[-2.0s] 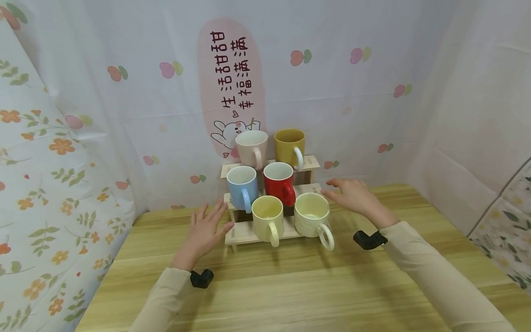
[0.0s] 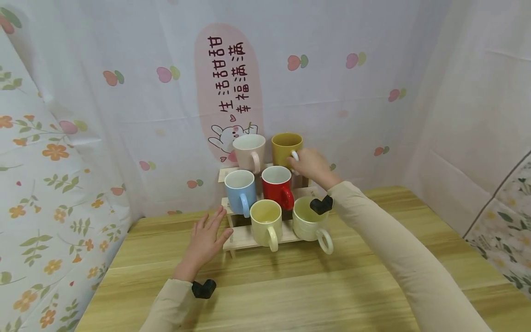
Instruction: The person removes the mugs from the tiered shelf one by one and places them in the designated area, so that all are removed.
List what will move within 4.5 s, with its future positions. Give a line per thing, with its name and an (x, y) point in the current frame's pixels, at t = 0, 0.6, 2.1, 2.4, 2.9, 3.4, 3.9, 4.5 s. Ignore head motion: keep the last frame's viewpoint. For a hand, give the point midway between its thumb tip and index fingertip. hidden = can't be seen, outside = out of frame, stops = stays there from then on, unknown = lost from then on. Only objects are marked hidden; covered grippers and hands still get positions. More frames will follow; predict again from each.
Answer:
mustard yellow mug with white handle: (286, 149) (295, 152) (332, 182) (329, 189) (326, 192) (325, 191) (324, 191) (327, 186)
right hand: (297, 165) (312, 161) (346, 193) (343, 200) (337, 205) (329, 207) (329, 207) (332, 194)

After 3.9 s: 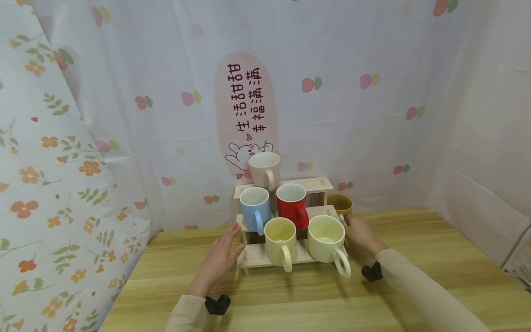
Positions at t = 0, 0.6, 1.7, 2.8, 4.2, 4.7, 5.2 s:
pale pink mug: (265, 170) (265, 170) (265, 170) (264, 169) (266, 159) (286, 154) (311, 157)
right hand: (344, 224) (347, 211) (302, 188) (270, 180) (276, 165) (299, 162) (325, 166)

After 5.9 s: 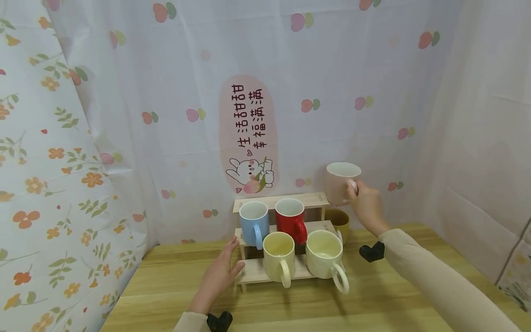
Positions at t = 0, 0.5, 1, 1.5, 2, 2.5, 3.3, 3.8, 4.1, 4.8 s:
pale pink mug: (343, 182) (361, 194) (365, 206) (359, 217) (357, 223) (357, 219) (359, 220) stops
right hand: (356, 191) (376, 205) (379, 213) (375, 223) (374, 230) (372, 231) (369, 232) (373, 228) (371, 230) (352, 230)

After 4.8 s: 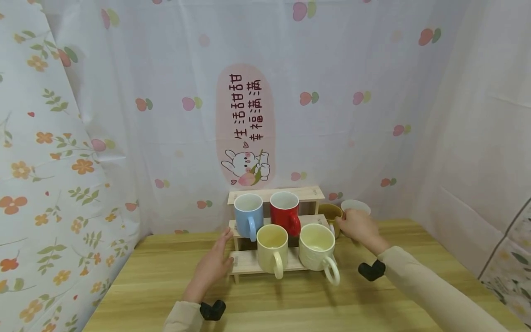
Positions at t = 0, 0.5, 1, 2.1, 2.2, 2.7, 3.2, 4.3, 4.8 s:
red mug: (285, 210) (285, 210) (285, 210) (284, 211) (284, 211) (285, 210) (289, 204) (337, 201) (367, 208)
right hand: (345, 225) (332, 221) (315, 219) (297, 224) (297, 223) (299, 220) (303, 214) (352, 215) (381, 220)

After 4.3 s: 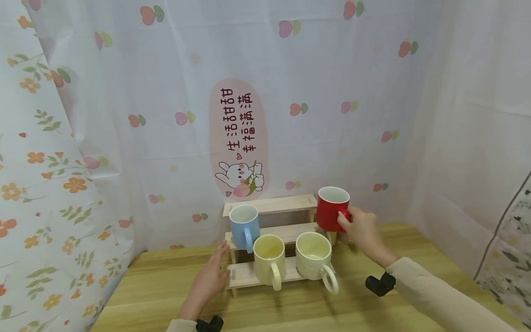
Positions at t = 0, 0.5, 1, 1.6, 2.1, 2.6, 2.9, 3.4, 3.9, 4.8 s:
red mug: (332, 207) (360, 214) (376, 222) (381, 236) (378, 240) (377, 231) (376, 229) (374, 224) stops
right hand: (347, 220) (376, 224) (394, 236) (399, 246) (395, 247) (391, 242) (387, 240) (383, 236) (382, 235) (384, 232)

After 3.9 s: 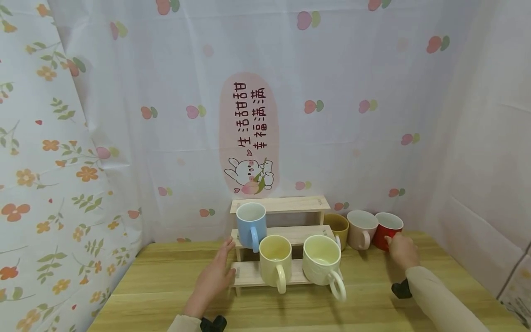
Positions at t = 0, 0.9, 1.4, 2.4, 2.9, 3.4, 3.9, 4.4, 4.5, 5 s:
right hand: (396, 242) (398, 240) (390, 240) (364, 227) (341, 226) (314, 228) (287, 229) (266, 233) (264, 235) (255, 239)

